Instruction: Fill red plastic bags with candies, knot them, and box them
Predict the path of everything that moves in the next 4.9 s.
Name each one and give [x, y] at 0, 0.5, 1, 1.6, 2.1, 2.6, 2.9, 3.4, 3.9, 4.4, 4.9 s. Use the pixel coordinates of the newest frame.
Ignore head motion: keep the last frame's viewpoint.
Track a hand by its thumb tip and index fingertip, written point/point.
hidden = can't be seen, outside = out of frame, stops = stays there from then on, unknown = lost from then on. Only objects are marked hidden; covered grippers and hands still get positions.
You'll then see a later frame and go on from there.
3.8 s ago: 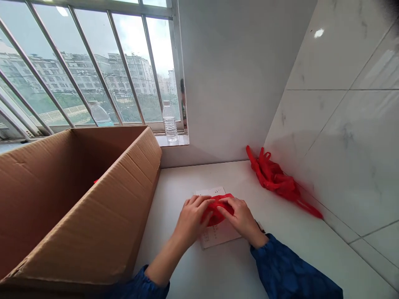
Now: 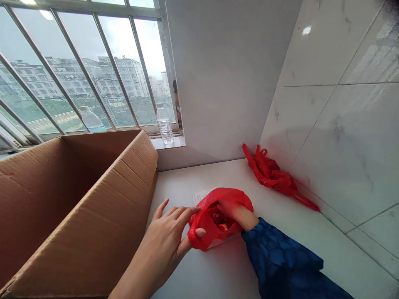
red plastic bag of candies: [218, 216] [221, 217] [221, 221] [220, 221] [219, 222] [218, 220] [212, 222] [211, 223] [215, 230] [220, 237] [220, 234]
dark red candy packet with cream label: hidden hidden hidden hidden hidden hidden [224, 228] [229, 222] [214, 213] [212, 207] [214, 215]
left hand: [201, 229]/[206, 211] [204, 234]/[208, 217] [202, 238]/[205, 220] [203, 237]/[208, 220] [195, 232]/[200, 216] [195, 234]/[201, 219] [193, 231]/[199, 218] [189, 225]/[199, 209] [193, 218]/[205, 202] [210, 220]/[201, 229] [206, 212]/[199, 230]

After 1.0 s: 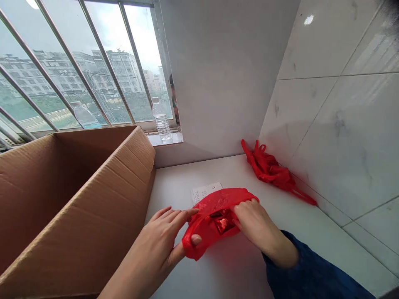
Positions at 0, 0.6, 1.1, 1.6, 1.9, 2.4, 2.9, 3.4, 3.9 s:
red plastic bag of candies: [218, 218] [217, 218] [216, 219] [216, 217] [209, 219] [208, 221] [211, 228] [217, 235] [217, 232]
dark red candy packet with cream label: hidden hidden hidden hidden [222, 225] [226, 219] [211, 211] [209, 205] [211, 212]
left hand: [199, 236]/[202, 218] [199, 235]/[205, 218] [191, 230]/[197, 213] [191, 232]/[198, 217] [189, 229]/[195, 215] [185, 223]/[196, 206] [190, 216]/[202, 200] [206, 217]/[198, 227] [202, 210]/[196, 228]
right hand: [239, 213]/[237, 219] [222, 216]/[217, 220] [229, 221]/[223, 217] [214, 220]/[208, 216] [228, 236]/[224, 217] [233, 220]/[226, 207] [214, 219]/[215, 226] [210, 193]/[210, 201] [210, 199]/[207, 206]

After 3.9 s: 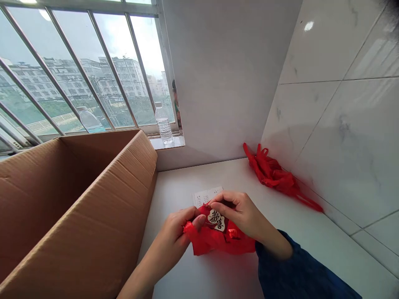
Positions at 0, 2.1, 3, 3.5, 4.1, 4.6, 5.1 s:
red plastic bag of candies: [219, 239] [218, 229] [226, 237] [226, 241] [225, 242] [212, 229] [219, 230]
shiny red candy packet: hidden [222, 228] [213, 215] [211, 212] [212, 210] [217, 218] hidden
left hand: [204, 216]/[198, 235] [180, 208]/[183, 205] [203, 215]/[208, 223] [208, 219]/[206, 230] [209, 225]/[203, 233] [191, 210]/[194, 211] [184, 211]/[189, 212]
right hand: [212, 205]/[210, 212] [223, 214]/[224, 224] [223, 217]/[212, 211] [218, 204]/[207, 202] [213, 208]/[211, 210] [218, 219]/[219, 222] [250, 255]/[243, 240]

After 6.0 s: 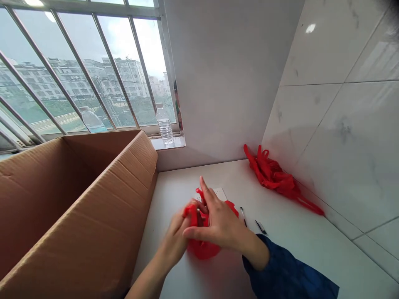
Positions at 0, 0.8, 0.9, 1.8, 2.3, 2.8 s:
red plastic bag of candies: [207, 237] [209, 230] [209, 232] [209, 220] [214, 226] [215, 223]
left hand: [196, 204]/[202, 212] [203, 206]/[203, 214] [198, 203]/[199, 205] [187, 198]/[189, 196] [202, 226]/[191, 202] [215, 223]/[210, 202]
right hand: [186, 234]/[199, 180] [208, 197]/[199, 212] [205, 210]/[199, 221] [252, 237]/[268, 243] [238, 242]/[234, 197] [212, 232]/[210, 198]

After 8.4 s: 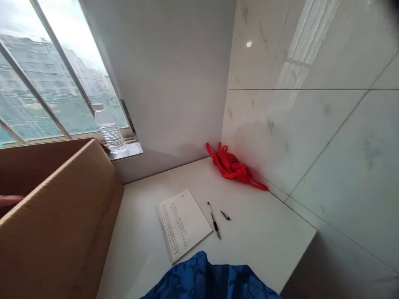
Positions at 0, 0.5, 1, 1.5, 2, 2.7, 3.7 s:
red plastic bag of candies: [240, 173] [240, 172] [225, 186] [184, 241] [185, 240] [180, 243] [192, 221]

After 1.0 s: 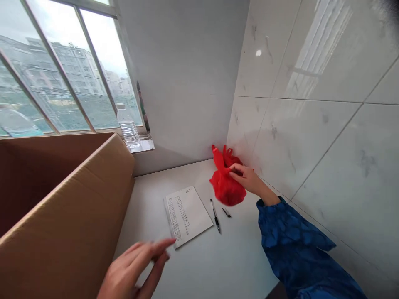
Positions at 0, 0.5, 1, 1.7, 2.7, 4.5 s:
red plastic bag of candies: [228, 184] [187, 229] [188, 229] [184, 231] [197, 211] [192, 221]
right hand: [231, 173]/[228, 174] [199, 212]/[195, 214] [201, 218]/[202, 223] [194, 211]/[192, 215] [211, 184]/[207, 168] [207, 185]/[206, 186]

